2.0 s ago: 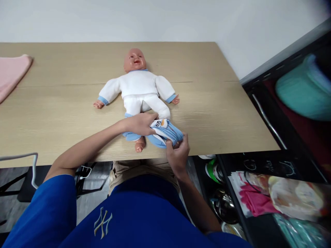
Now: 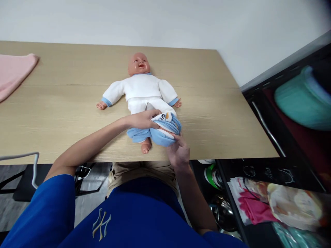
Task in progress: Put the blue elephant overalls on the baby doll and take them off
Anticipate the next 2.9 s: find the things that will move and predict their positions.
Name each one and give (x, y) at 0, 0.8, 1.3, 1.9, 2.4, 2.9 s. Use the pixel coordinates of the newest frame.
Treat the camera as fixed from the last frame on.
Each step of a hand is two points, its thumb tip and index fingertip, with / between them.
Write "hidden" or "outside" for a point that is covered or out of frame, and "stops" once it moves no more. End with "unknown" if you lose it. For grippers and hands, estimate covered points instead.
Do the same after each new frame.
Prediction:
blue elephant overalls: (162, 130) (163, 130) (154, 131) (148, 125) (145, 117) (143, 112)
left hand: (160, 128)/(164, 121) (157, 133)/(160, 129) (155, 134)/(148, 127) (132, 121)/(129, 117) (132, 111)/(128, 108) (131, 95)/(125, 102)
right hand: (171, 133)/(169, 123) (165, 138)/(175, 127) (163, 137)/(165, 127) (158, 117)/(161, 115) (161, 102)/(164, 105) (156, 91)/(159, 99)

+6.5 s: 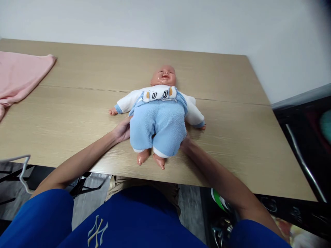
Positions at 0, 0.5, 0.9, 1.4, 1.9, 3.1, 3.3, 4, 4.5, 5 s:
baby doll in white outfit: (159, 107) (156, 108) (153, 109) (154, 114) (154, 115) (154, 116) (153, 116) (151, 117) (151, 116) (152, 114)
blue elephant overalls: (158, 120) (155, 121) (153, 121) (151, 127) (152, 127) (151, 128) (150, 128) (150, 127) (149, 125) (151, 124)

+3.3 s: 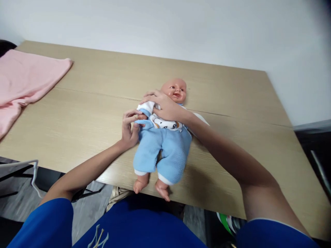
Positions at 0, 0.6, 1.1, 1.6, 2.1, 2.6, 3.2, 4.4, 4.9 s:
left hand: (136, 123)/(136, 121) (141, 99)/(139, 105) (152, 99)/(147, 100) (154, 97)/(150, 101) (148, 113)/(148, 105) (155, 107)/(152, 100) (201, 120)/(195, 117) (189, 112)/(185, 111) (185, 107)/(187, 104)
right hand: (151, 110)/(140, 105) (153, 117)/(158, 107) (160, 113)/(164, 105) (163, 111)/(167, 106) (175, 114)/(178, 106) (192, 137)/(198, 121) (206, 122)/(217, 112) (203, 115)/(196, 119) (188, 105)/(184, 113)

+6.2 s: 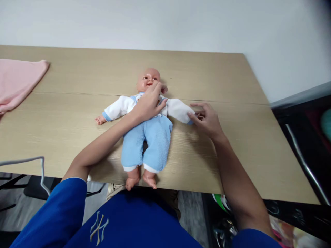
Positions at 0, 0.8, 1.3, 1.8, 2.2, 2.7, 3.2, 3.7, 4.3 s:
left hand: (165, 100)/(167, 94) (127, 113)/(123, 118) (131, 113)/(123, 113) (129, 158)/(123, 150) (134, 176)/(127, 159) (133, 166)/(127, 158) (136, 173)/(124, 158) (134, 171)/(124, 160) (134, 172)/(128, 162)

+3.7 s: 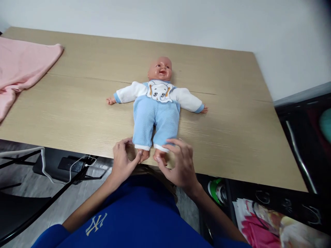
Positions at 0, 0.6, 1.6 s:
left hand: (140, 150)/(132, 141) (140, 151)/(135, 142) (179, 103)/(179, 91)
right hand: (159, 156)/(160, 146) (162, 160)/(169, 145) (187, 111)/(195, 100)

